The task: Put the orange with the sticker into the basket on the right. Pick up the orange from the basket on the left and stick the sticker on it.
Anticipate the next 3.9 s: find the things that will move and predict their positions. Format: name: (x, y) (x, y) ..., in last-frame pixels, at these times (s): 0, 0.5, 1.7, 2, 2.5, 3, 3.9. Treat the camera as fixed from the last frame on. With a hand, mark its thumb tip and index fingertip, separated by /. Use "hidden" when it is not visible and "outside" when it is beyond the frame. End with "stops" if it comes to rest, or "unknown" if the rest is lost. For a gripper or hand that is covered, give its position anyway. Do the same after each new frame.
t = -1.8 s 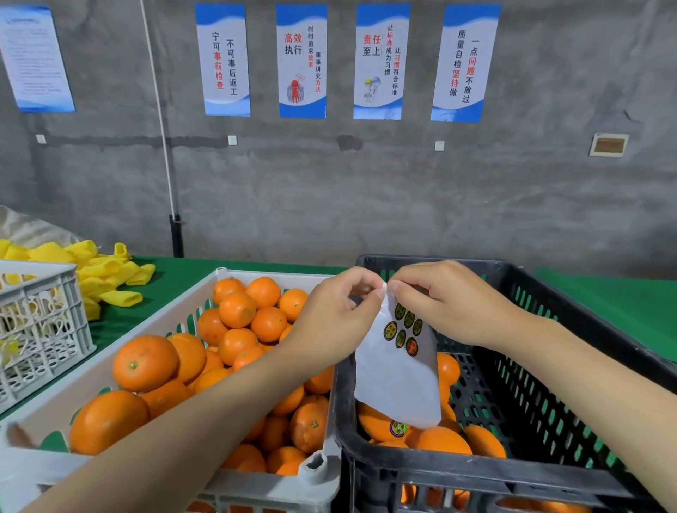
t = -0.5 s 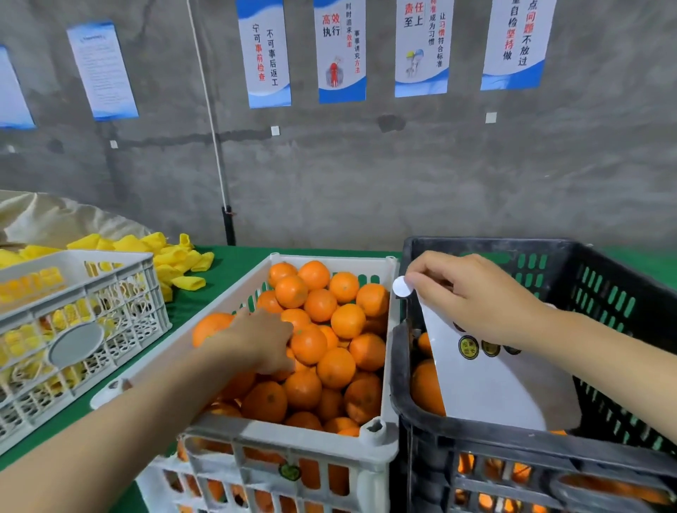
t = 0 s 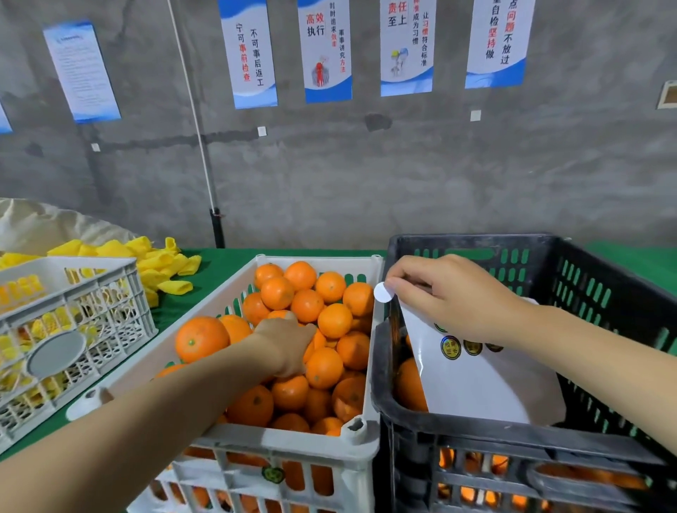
white sticker sheet: (481, 370) (477, 340) (482, 332) (518, 322) (468, 344) (412, 286) (418, 329)
orange: hidden (374, 274) (394, 299) (428, 343) (545, 368) (545, 368) hidden
round sticker: (384, 292) (403, 247) (408, 283) hidden hidden hidden hidden
left hand: (307, 365)/(307, 335) (399, 290)/(373, 262) (416, 325)/(398, 268) (418, 330)/(414, 272) (409, 305)/(397, 259) (387, 283)/(377, 319) (383, 298)/(401, 297)
right hand: (389, 278)/(388, 291) (410, 241)/(411, 250) (418, 240)/(466, 273) (455, 219)/(496, 249) (420, 223)/(468, 259) (423, 229)/(425, 211) (399, 294)/(389, 289)

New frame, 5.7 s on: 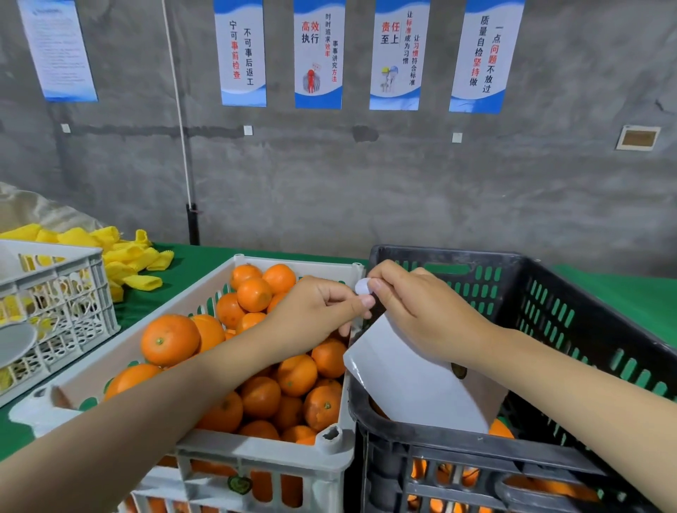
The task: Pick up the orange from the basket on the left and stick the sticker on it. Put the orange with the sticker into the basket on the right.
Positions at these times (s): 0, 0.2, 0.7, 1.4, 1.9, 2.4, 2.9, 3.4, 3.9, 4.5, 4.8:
white sticker sheet: (423, 381) (413, 379) (424, 384) (433, 373) (431, 369) (437, 378) (446, 386) (452, 347) (477, 324) (409, 343) (373, 288)
small orange: hidden hidden hidden (317, 289) (364, 297) (363, 299) (358, 296) (364, 281) (437, 370) hidden hidden
round sticker: (364, 287) (369, 282) (368, 298) (377, 287) (377, 274) (371, 283) (364, 279) (365, 262) hidden hidden hidden
left hand: (367, 293)/(366, 320) (323, 301)/(311, 325) unknown
right hand: (372, 282)/(375, 296) (380, 281)/(374, 287) (376, 289)/(369, 299) (383, 278)/(374, 285) (384, 273)/(379, 272) (377, 287)/(361, 281) (374, 298)/(359, 303) (425, 243)/(467, 278) (453, 228)/(490, 263) (390, 241)/(426, 283) (407, 236)/(403, 224)

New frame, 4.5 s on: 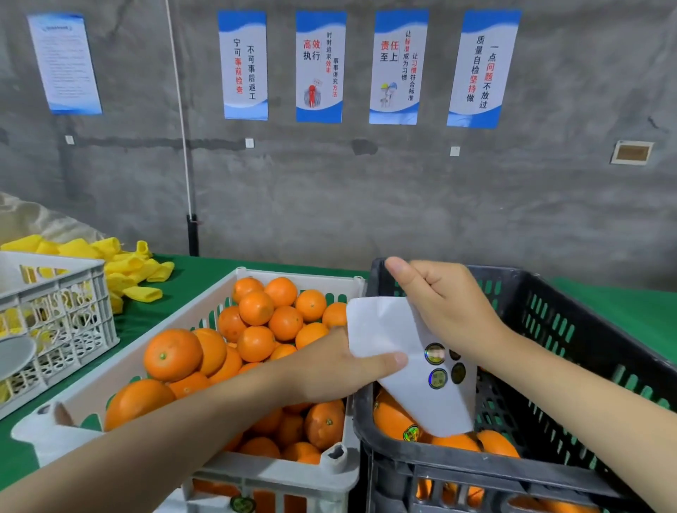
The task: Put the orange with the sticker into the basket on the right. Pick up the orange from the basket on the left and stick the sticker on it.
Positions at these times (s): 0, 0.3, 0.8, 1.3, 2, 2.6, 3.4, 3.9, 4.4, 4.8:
white sticker sheet: (413, 360) (376, 304) (354, 307) (362, 317) (391, 327) (430, 377) (352, 389) hidden hidden hidden
round sticker: hidden hidden hidden hidden (395, 260) (387, 275) (379, 510) hidden hidden outside
left hand: (405, 347)/(419, 317) (363, 302)/(375, 295) (357, 295)/(362, 277) (360, 307)/(370, 292) (384, 321)/(393, 300) (377, 316)/(362, 341) (190, 370)/(170, 324) unknown
right hand: (393, 258)/(429, 300) (409, 253)/(405, 241) (375, 307)/(373, 294) (384, 306)/(376, 313) (411, 256)/(405, 272) (397, 276)/(395, 284) (377, 327)/(345, 315) unknown

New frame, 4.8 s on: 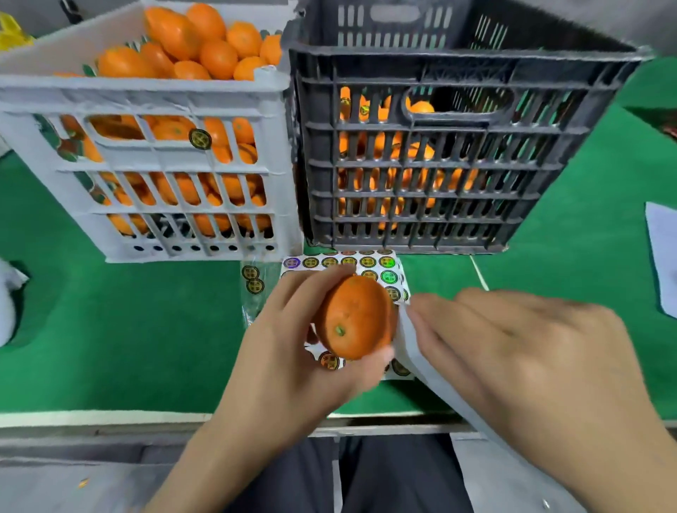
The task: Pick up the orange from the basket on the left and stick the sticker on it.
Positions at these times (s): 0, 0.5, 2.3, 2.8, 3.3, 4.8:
white sticker sheet: (428, 370) (458, 455) (401, 51) outside outside outside
large orange: (355, 316) (352, 327) outside hidden hidden hidden
round sticker: (381, 293) (382, 323) outside hidden hidden hidden
left hand: (394, 358)/(363, 274) (389, 363)/(361, 287) outside unknown
right hand: (441, 322)/(444, 337) (392, 343)/(387, 325) outside outside outside outside

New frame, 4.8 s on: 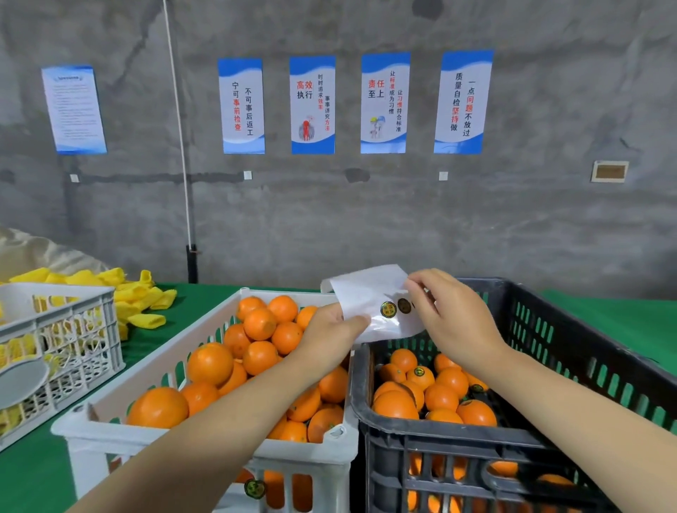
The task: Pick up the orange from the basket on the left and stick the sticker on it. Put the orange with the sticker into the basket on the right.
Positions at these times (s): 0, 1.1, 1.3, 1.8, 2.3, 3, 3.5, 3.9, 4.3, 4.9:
white sticker sheet: (376, 301) (396, 315) (387, 314) (382, 312) (384, 312) (461, 283) (446, 292) (489, 284) (444, 281) (408, 360)
orange: hidden hidden hidden hidden (317, 324) (362, 321) (359, 321) (367, 319) (395, 364) hidden
round sticker: hidden (397, 286) (396, 289) (392, 301) (388, 301) (382, 300) (376, 306) (382, 307) hidden hidden
left hand: (366, 315)/(374, 308) (306, 366)/(296, 375) (257, 429)/(245, 413) (223, 429)/(227, 424) (339, 329)/(311, 323) (379, 318)/(364, 300) (373, 318)/(364, 303) (380, 322)/(371, 299) (393, 344)/(388, 334) (377, 308)/(384, 317)
right hand: (411, 284)/(403, 289) (403, 284)/(393, 294) (404, 286)/(392, 297) (400, 297)/(391, 310) (399, 300)/(394, 316) (389, 299)/(388, 300) (387, 324)/(385, 321) (412, 285)/(428, 315) (426, 276)/(439, 304) (407, 327)/(431, 317)

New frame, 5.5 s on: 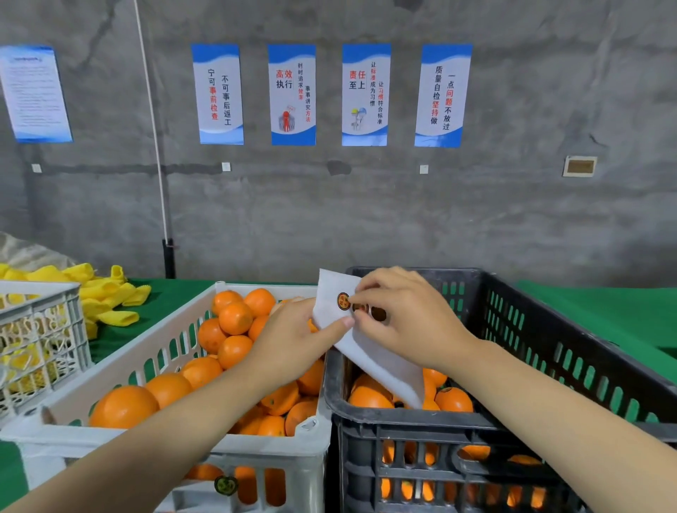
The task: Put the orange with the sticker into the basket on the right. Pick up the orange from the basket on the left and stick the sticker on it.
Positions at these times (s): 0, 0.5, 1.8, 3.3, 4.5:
white sticker sheet: (368, 347) (368, 343) (398, 366) (425, 351) (443, 358)
orange: hidden hidden hidden (332, 309) (346, 310)
round sticker: (344, 301) (353, 314) (349, 302) (373, 285) (358, 296)
left hand: (350, 311)/(352, 313) (335, 334)/(315, 339) (273, 363)/(268, 368) (352, 326)/(330, 283) (368, 325)/(350, 281)
right hand: (359, 309)/(350, 301) (348, 321)/(345, 308) (357, 298)/(355, 304) (378, 279)/(377, 283) (409, 272)/(417, 280)

